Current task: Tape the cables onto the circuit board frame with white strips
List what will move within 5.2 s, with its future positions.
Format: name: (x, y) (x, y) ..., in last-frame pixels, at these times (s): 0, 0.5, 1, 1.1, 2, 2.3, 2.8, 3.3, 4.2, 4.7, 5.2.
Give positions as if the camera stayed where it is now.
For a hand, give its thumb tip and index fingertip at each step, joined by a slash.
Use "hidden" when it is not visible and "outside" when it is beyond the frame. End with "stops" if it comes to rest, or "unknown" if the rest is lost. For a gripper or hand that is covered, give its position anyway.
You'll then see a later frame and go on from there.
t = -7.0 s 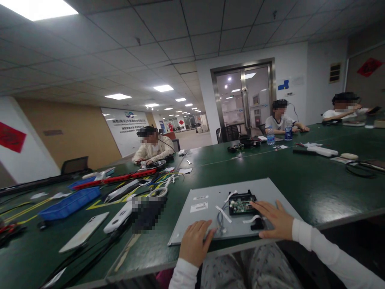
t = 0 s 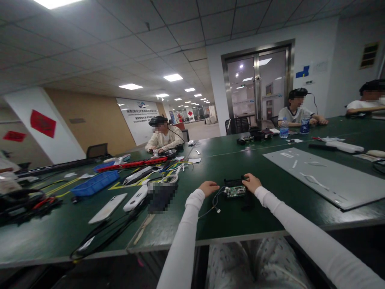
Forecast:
gray metal panel: (322, 175) (322, 175) (322, 175) (322, 175) (322, 175) (322, 175) (322, 175) (322, 175) hidden hidden (306, 170)
circuit board in black frame with cables: (235, 190) (241, 182) (234, 176) (234, 177) (231, 176) (232, 176) (232, 181) (234, 185) (235, 187) (235, 186) (230, 183)
left hand: (220, 187)/(219, 185) (230, 182)/(229, 180) (226, 179)/(224, 176) (224, 178)/(222, 176) (222, 178)/(220, 175) (223, 178)/(220, 175) (223, 180)/(222, 180) (226, 184)/(224, 183) (227, 185)/(225, 184) (227, 184)/(225, 182) (222, 181)/(220, 180)
right hand: (244, 182)/(245, 177) (249, 175)/(251, 171) (247, 173)/(243, 174) (246, 175)/(243, 174) (244, 186)/(241, 180) (244, 185)/(242, 179) (243, 185)/(240, 177) (245, 187)/(244, 176) unknown

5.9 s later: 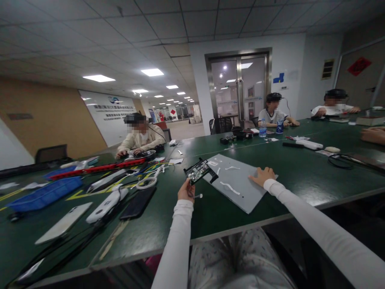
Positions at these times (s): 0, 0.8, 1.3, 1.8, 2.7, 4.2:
gray metal panel: (236, 179) (227, 200) (225, 200) (232, 187) (233, 187) (208, 199)
long white tape strip: (231, 188) (231, 188) (231, 188) (231, 188) (231, 188) (230, 200)
right hand: (251, 176)/(260, 170) (260, 239)/(249, 208) (271, 224)/(257, 214) (285, 200)/(270, 185) (255, 173)/(260, 168) (235, 201)/(234, 200)

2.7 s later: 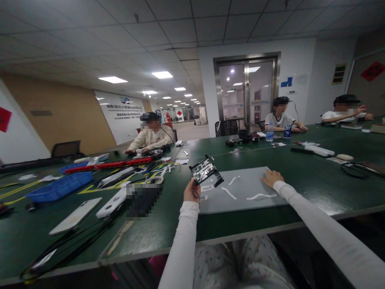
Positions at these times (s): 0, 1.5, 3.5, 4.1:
gray metal panel: (239, 190) (214, 201) stops
circuit board in black frame with cables: (205, 172) (210, 176) (238, 178) (238, 179)
long white tape strip: (261, 196) (236, 203) (256, 166) (255, 167)
short white tape strip: (234, 179) (234, 179) (217, 184) (199, 178)
left hand: (194, 180)/(193, 179) (198, 181)/(197, 180) (214, 184)/(213, 184) (195, 184)/(194, 184)
right hand: (262, 178)/(267, 172) (242, 204)/(241, 203) (250, 175)/(253, 168) (250, 175)/(252, 169)

